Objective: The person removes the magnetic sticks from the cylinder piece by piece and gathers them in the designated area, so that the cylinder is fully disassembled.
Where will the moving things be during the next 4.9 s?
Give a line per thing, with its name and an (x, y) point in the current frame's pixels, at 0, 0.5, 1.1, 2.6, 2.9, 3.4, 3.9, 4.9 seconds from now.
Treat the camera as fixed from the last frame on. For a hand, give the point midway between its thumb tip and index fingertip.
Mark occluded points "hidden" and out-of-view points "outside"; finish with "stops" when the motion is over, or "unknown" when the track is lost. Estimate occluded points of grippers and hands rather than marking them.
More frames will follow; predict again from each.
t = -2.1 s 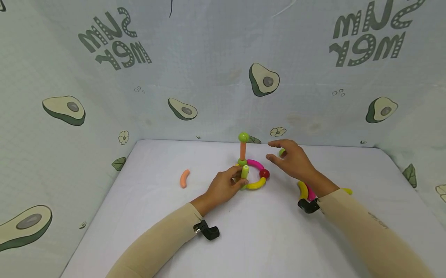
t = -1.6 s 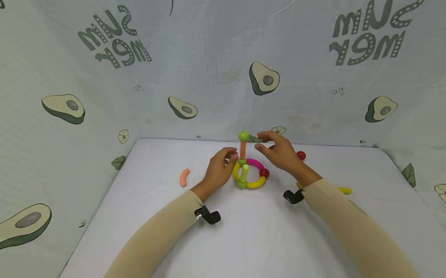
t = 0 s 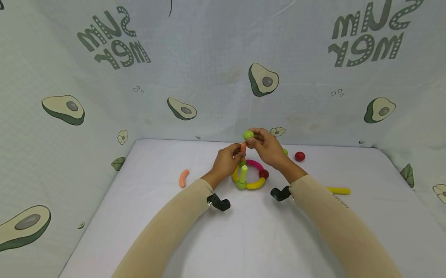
green magnetic ball: (249, 135) (262, 137) (286, 144) (314, 155) (314, 156) stops
left hand: (253, 150) (253, 150) (253, 150) (253, 150) (253, 150) (253, 149) (251, 151) (245, 174)
right hand: (256, 137) (271, 137) (295, 145) (325, 156) (325, 157) (323, 159) (324, 157) (289, 163)

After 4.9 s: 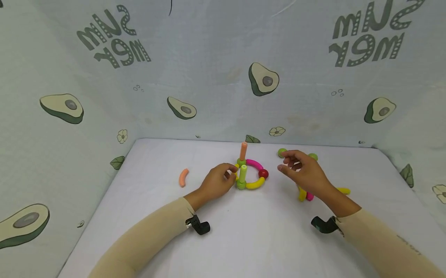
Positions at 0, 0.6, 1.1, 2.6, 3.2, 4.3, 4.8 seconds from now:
light green straight stick: (242, 173) (242, 173) (243, 173) (264, 170) (275, 171) (296, 171) (306, 173)
left hand: (244, 174) (249, 183) stops
right hand: (289, 163) (256, 172) (250, 171) (280, 168) (296, 173) (317, 174) (326, 174)

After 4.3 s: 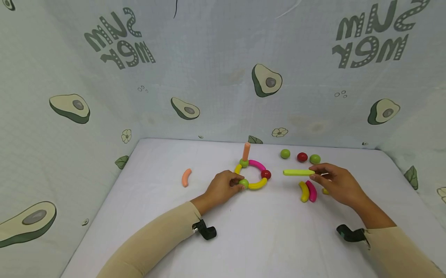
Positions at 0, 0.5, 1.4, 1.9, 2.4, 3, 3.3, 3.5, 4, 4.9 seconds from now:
light green straight stick: (299, 172) (308, 174) (326, 177) (331, 181) (335, 181) (336, 183) (336, 183) (335, 183) (330, 186) (330, 186)
right hand: (320, 175) (329, 176) (347, 179) (353, 181) (358, 181) (360, 183) (360, 184) (359, 184) (347, 172) (296, 157)

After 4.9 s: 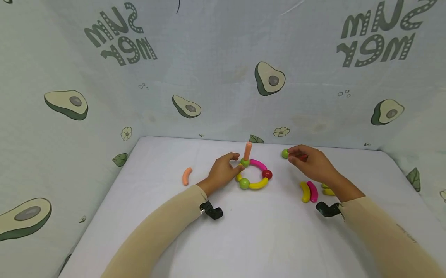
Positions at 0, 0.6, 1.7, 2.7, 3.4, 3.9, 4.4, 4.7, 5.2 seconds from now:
peach straight stick: (247, 151) (247, 151) (248, 151) (259, 152) (272, 158) (282, 159) (295, 164) (303, 166) (314, 169)
right hand: (298, 157) (271, 149) (257, 146) (271, 147) (291, 159) (302, 161) (314, 165) (323, 168) (335, 171)

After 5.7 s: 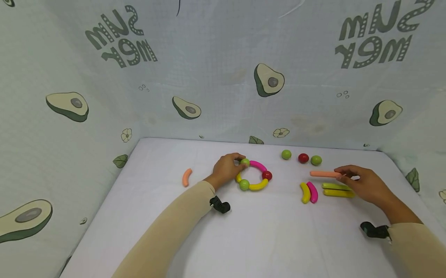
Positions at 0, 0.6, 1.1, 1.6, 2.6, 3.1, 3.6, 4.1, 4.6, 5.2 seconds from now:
peach straight stick: (325, 174) (335, 178) (335, 180) stops
left hand: (255, 163) (254, 163) (255, 163) (254, 163) (246, 169) (248, 183) stops
right hand: (345, 176) (357, 178) (359, 181) (354, 176) (271, 185) (253, 187) (252, 188) (253, 189) (255, 172) (252, 165)

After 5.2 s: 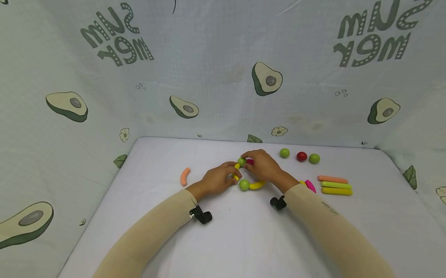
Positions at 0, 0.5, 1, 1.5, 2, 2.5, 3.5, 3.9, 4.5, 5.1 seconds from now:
green magnetic ball: (244, 185) (244, 185) (244, 185) (244, 185) (244, 186) (243, 186) (231, 173) (219, 163) (205, 155) (197, 149)
left hand: (247, 181) (247, 179) (247, 179) (249, 183) (255, 188) (255, 188) (241, 174) (228, 164) (214, 155) (205, 149)
right hand: (251, 163) (250, 163) (250, 162) (262, 181) (261, 191) (262, 190) (265, 193) (269, 192) stops

